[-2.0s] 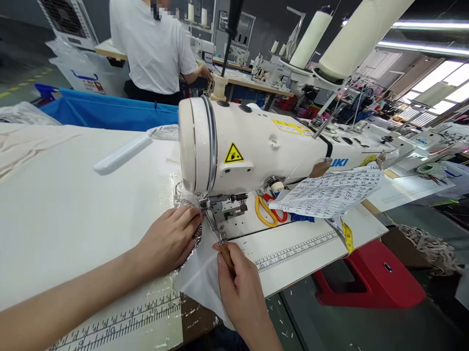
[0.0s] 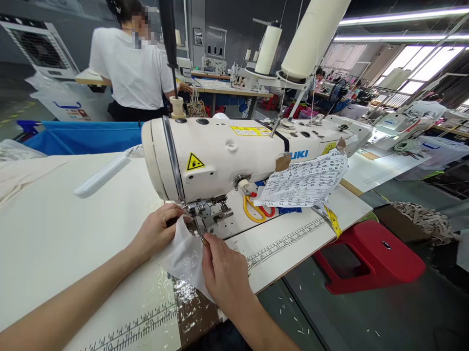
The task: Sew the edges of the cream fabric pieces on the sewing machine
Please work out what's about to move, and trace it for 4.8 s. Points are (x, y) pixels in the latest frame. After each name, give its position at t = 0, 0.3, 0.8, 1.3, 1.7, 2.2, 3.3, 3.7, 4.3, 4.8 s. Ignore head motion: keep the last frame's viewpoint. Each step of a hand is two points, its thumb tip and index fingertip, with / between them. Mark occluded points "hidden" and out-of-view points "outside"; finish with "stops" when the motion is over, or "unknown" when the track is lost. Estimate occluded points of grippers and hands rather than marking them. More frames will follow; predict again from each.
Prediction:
wooden-handled awl: (202, 238) (202, 236) (202, 235) (218, 300) (227, 305) (223, 293) (209, 268) (206, 259) (227, 270) (236, 270)
cream fabric piece: (185, 255) (185, 257) (184, 254) (189, 283) (200, 290) (201, 285) (196, 271) (189, 267) (197, 258) (178, 222)
left hand: (188, 216)/(188, 221) (188, 219)/(189, 219) (183, 219)/(184, 222) (182, 235)/(197, 228) (188, 246)/(199, 231) (189, 248)/(199, 227) (188, 249)/(199, 230) (179, 236)/(194, 224) (191, 251)/(200, 233) (190, 254)/(200, 236)
right hand: (208, 248)/(202, 236) (207, 247)/(202, 235) (207, 248)/(203, 235) (225, 304)/(213, 297) (237, 317)/(219, 295) (234, 307)/(216, 286) (220, 280)/(205, 266) (210, 272)/(199, 259) (229, 280)/(216, 268) (233, 275)/(222, 273)

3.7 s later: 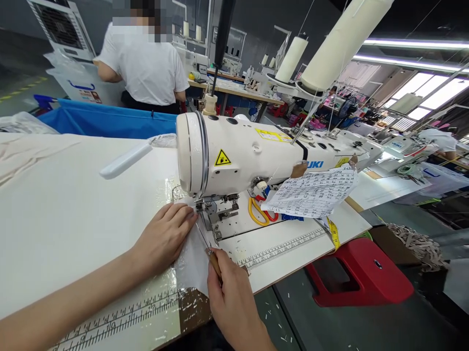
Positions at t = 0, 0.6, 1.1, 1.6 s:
wooden-handled awl: (211, 253) (230, 267) (239, 268) (240, 269)
cream fabric piece: (193, 258) (201, 251) (186, 214) (183, 207)
left hand: (185, 228)/(200, 218) (196, 243)/(205, 228) (196, 246)/(205, 231) (201, 249)/(207, 232)
right hand: (214, 266)/(203, 252) (232, 276)/(220, 263) (236, 272)/(225, 269) (236, 271)/(225, 263)

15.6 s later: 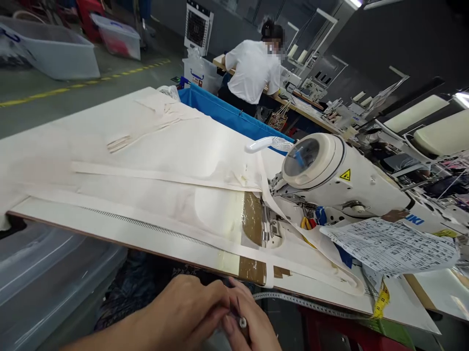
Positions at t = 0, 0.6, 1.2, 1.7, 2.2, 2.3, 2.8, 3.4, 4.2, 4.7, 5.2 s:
wooden-handled awl: hidden (227, 234) (236, 237) (233, 234) (228, 233) (228, 234) (257, 242) (263, 246) (261, 245) (265, 246) (303, 259)
yellow and white measuring tape: (282, 297) (189, 212) (194, 213) (200, 213) (224, 214) (231, 216) (263, 228) (279, 235) (290, 247) (295, 245) (322, 256)
left hand: (221, 311)/(223, 319) (160, 227)/(171, 217) (163, 236)/(181, 222) (165, 236)/(180, 220) (172, 245)/(190, 222) (189, 255)/(209, 232) (223, 264)/(234, 239) (218, 262)/(237, 240) (215, 254)/(238, 240) (262, 278)/(271, 256) (261, 277)/(282, 257)

